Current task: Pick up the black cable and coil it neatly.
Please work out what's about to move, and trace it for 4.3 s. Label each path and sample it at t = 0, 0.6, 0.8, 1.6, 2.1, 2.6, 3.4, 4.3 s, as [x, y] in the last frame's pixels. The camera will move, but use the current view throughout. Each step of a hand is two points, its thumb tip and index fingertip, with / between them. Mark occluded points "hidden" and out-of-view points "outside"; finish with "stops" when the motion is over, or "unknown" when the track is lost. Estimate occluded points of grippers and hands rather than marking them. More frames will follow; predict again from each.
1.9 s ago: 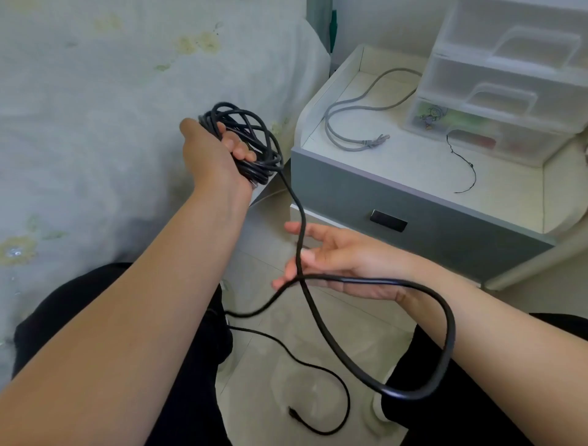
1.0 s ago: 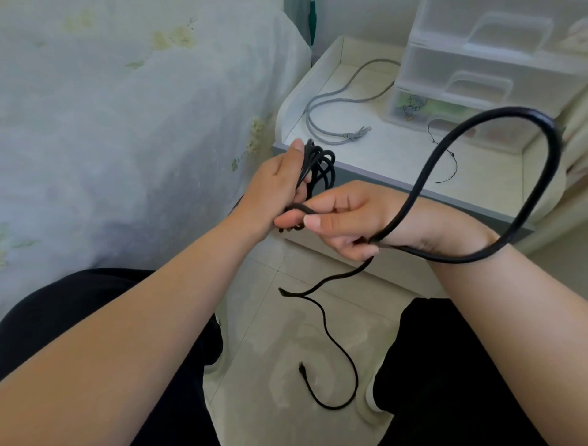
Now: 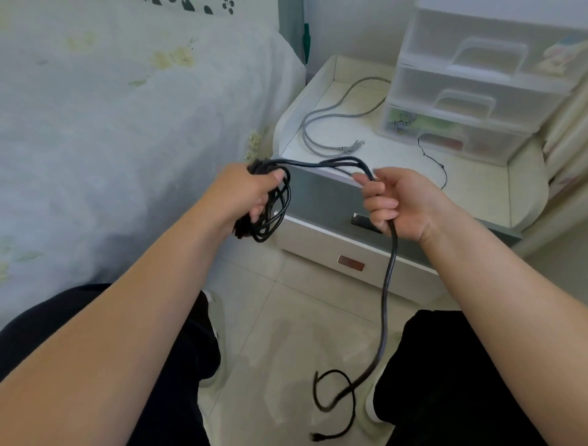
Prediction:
black ethernet cable: [272, 204] [303, 219] [304, 222] [315, 212] [285, 174] [268, 146] [268, 152] [229, 139]
left hand: [284, 174]/[270, 188] [304, 185]/[281, 201] [311, 191]/[282, 204] [305, 164]/[296, 200] [212, 117]/[250, 156] [186, 110]/[228, 138] [203, 106]/[246, 147] [170, 94]/[212, 141]
right hand: [367, 175]/[354, 178] [347, 188]/[339, 171] [337, 179]/[318, 178] [344, 174]/[353, 199] [328, 228]/[320, 221] [300, 215]/[280, 181] [327, 168]/[324, 178] [278, 239]/[287, 259]

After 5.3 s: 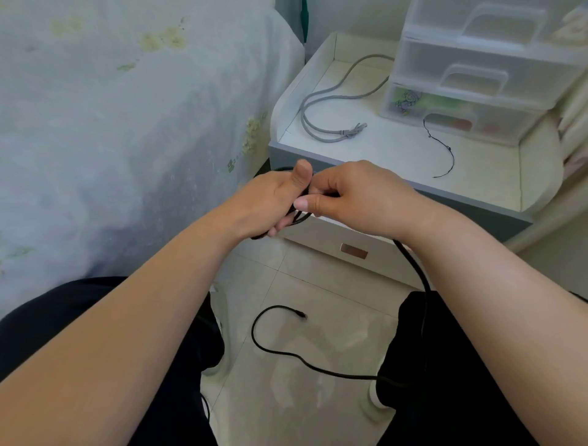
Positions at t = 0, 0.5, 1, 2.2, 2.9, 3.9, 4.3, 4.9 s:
black ethernet cable: [296, 211] [295, 230] [300, 224] [285, 126] [303, 239] [318, 202] [292, 172] [244, 139]
left hand: [306, 161]/[306, 228] [323, 218]/[291, 224] [275, 127]/[284, 208] [260, 110]/[279, 154] [314, 180]/[307, 211] [276, 111]/[303, 185] [233, 100]/[266, 150] [224, 94]/[241, 136]
right hand: [295, 198]/[319, 210] [319, 178]/[326, 181] [344, 164]/[345, 171] [297, 228]/[291, 216] [282, 199]/[301, 186] [352, 152]/[356, 188] [318, 186]/[317, 218] [283, 263]/[272, 232]

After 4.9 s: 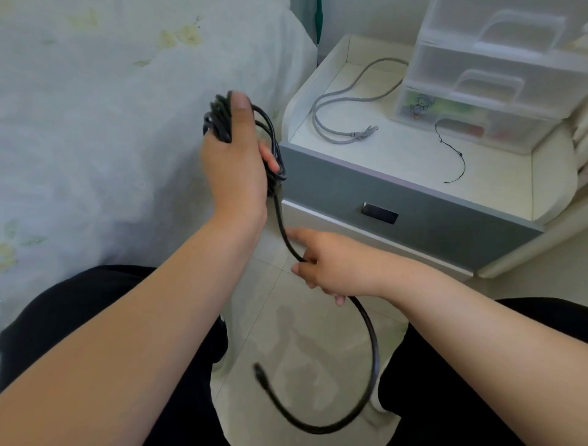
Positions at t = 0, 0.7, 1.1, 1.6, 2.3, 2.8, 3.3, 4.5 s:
black ethernet cable: [259, 138] [300, 194] [304, 228] [296, 175] [244, 155] [256, 179] [284, 222] [344, 251]
left hand: [242, 92]/[258, 134] [311, 140]/[304, 187] [334, 217]/[306, 216] [271, 129]/[273, 157] [212, 106]/[215, 129] [262, 115]/[265, 152] [288, 134]/[318, 183] [345, 241]/[334, 245]
right hand: [292, 262]/[281, 231] [307, 195]/[312, 192] [318, 176]/[345, 175] [329, 147]/[327, 153] [274, 212]/[265, 185] [260, 199]/[272, 187] [263, 237]/[272, 130] [308, 192]/[316, 205]

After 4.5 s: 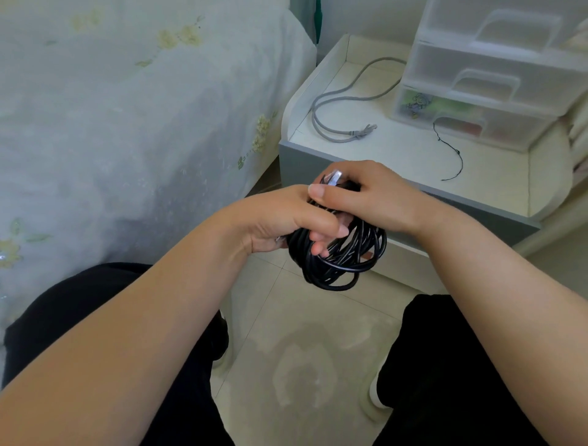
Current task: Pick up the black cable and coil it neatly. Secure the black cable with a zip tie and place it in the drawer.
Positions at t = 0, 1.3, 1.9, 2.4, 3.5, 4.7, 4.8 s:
black ethernet cable: [342, 246] [335, 181] [337, 168] [341, 173] [296, 130] [310, 115] [312, 116]
thin black zip tie: [454, 150] [454, 150] [454, 150] [452, 145] [339, 107] [316, 126] [314, 126]
left hand: [343, 236]/[332, 241] [319, 174]/[310, 183] [324, 161]/[312, 163] [326, 169]/[325, 164] [288, 137]/[288, 129] [312, 129]/[306, 126] [314, 129]/[308, 125]
right hand: [307, 188]/[315, 201] [358, 165]/[339, 174] [356, 133]/[351, 157] [450, 153]/[465, 154] [356, 102]/[357, 111] [319, 129]/[304, 142] [321, 128]/[303, 137]

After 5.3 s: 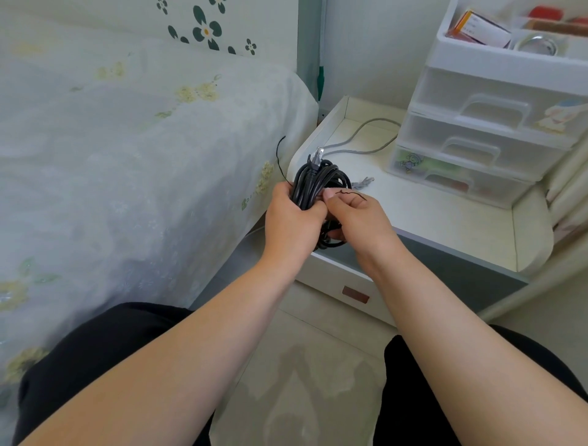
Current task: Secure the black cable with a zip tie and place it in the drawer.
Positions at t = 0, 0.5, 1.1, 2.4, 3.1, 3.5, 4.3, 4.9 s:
black ethernet cable: [319, 189] [306, 266] [284, 314] [318, 247] [296, 285] [247, 252] [290, 297] [255, 258]
thin black zip tie: [322, 192] [305, 220] [303, 276] [322, 242] [313, 249] [313, 245] [317, 261] [325, 249]
left hand: [322, 197]/[310, 192] [309, 249]/[305, 255] [294, 297]/[285, 301] [304, 245]/[304, 238] [298, 253]/[297, 257] [288, 244]/[294, 239] [292, 270]/[293, 271] [297, 248]/[305, 244]
right hand: [324, 191]/[313, 201] [320, 235]/[320, 231] [301, 279]/[305, 272] [333, 236]/[317, 233] [317, 247]/[327, 250] [315, 243]/[311, 255] [312, 260]/[325, 260] [322, 248]/[322, 259]

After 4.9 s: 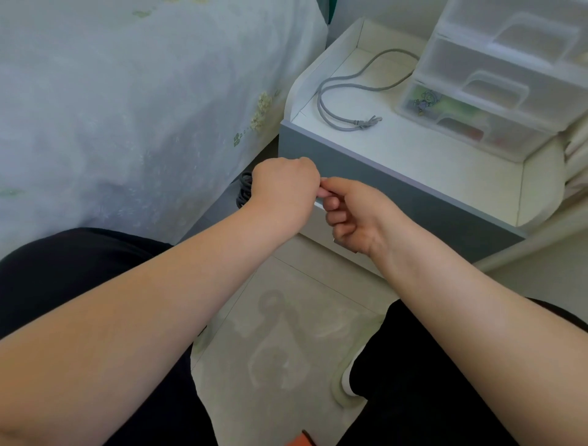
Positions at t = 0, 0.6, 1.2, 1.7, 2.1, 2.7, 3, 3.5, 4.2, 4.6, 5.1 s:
black ethernet cable: [245, 189] [291, 228] [285, 235] [318, 195] [316, 212] [316, 233] [343, 213] [389, 106] [401, 54] [410, 56] [423, 51]
thin black zip tie: [322, 180] [316, 184] [313, 181] [329, 173] [326, 180] [327, 192] [341, 166] [360, 64] hidden hidden hidden
translucent plastic drawer with cartoon sticker: [524, 28] [524, 28] [524, 28] [524, 28] [524, 28] [524, 28] [524, 28] [524, 28] outside [584, 22] [584, 22]
left hand: [292, 182]/[301, 177] [299, 210]/[292, 205] [292, 217]/[286, 218] [301, 191]/[302, 184] [317, 190]/[307, 189] [338, 222]/[321, 218] [369, 196]/[354, 196] [395, 80]/[376, 99] [387, 32]/[382, 42] [392, 29]/[386, 43] outside/[415, 32]
right hand: [318, 183]/[318, 194] [323, 184]/[323, 179] [318, 185]/[323, 188] [325, 177]/[334, 173] [331, 179]/[325, 174] [329, 197]/[324, 182] [353, 163]/[342, 134] [516, 25]/[507, 26] [522, 71]/[523, 43] [431, 112]/[517, 16] [456, 72]/[476, 25]

